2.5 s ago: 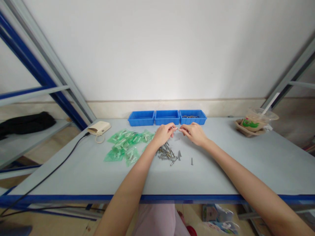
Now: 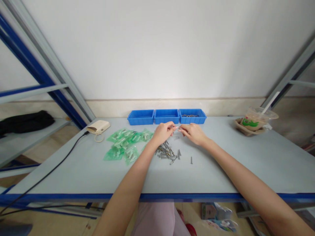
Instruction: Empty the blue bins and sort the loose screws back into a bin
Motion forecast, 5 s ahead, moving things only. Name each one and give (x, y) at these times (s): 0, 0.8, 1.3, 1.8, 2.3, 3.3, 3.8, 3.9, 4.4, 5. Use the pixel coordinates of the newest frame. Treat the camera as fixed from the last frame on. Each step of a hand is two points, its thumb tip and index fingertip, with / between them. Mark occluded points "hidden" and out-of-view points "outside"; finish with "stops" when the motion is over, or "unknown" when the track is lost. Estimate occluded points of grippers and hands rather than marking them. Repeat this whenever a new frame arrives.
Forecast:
left hand: (177, 128)/(175, 131) (177, 126)/(175, 128) (179, 134)/(176, 133) (178, 134)/(176, 134) (176, 129)/(174, 134) stops
right hand: (179, 130)/(180, 132) (180, 128)/(182, 132) (179, 137)/(180, 136) (179, 132)/(179, 133) (179, 130)/(179, 131) stops

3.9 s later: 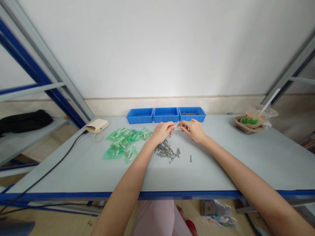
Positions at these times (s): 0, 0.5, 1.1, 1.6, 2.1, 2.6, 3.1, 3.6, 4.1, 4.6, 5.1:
right hand: (178, 127)/(178, 127) (179, 126)/(180, 128) (179, 128)/(180, 128) (179, 128)/(179, 129) (179, 128)/(182, 132) stops

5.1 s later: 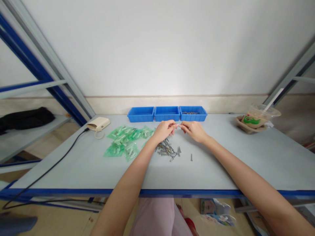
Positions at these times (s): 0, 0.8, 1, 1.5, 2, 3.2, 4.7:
silver metal screw: (179, 125) (188, 113) (187, 113) hidden hidden hidden hidden
silver metal screw: hidden hidden hidden (164, 138) (168, 137) (178, 129) (179, 130)
left hand: (178, 125)/(176, 131) (168, 133)/(167, 130) (168, 138)/(167, 136) (165, 140)/(166, 137) (167, 138)/(166, 137) (176, 129)/(176, 132) (178, 129)/(177, 133)
right hand: (180, 126)/(183, 131) (190, 112)/(192, 116) (189, 114)/(191, 115) (189, 129)/(190, 129) (192, 127)/(193, 128) (180, 130)/(179, 131) (181, 131)/(181, 130)

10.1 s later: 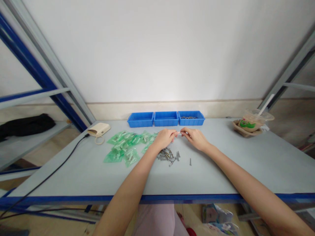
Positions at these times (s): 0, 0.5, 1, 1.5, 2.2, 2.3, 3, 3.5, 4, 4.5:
silver metal screw: (179, 133) (179, 133) (185, 118) hidden hidden hidden hidden hidden hidden hidden
silver metal screw: hidden hidden hidden (171, 150) (177, 134) (178, 133) (178, 129) stops
left hand: (178, 133)/(176, 139) (178, 134)/(177, 136) (168, 124)/(168, 128) (169, 125)/(168, 130) (177, 136)/(176, 136) (177, 135)/(176, 139) (176, 131)/(175, 136) (177, 131)/(177, 133) stops
right hand: (182, 134)/(180, 134) (182, 134)/(181, 134) (188, 118)/(187, 119) (172, 153)/(170, 152) (179, 134)/(179, 135) (180, 131)/(179, 133) (180, 130)/(179, 130) (181, 130)/(180, 132) stops

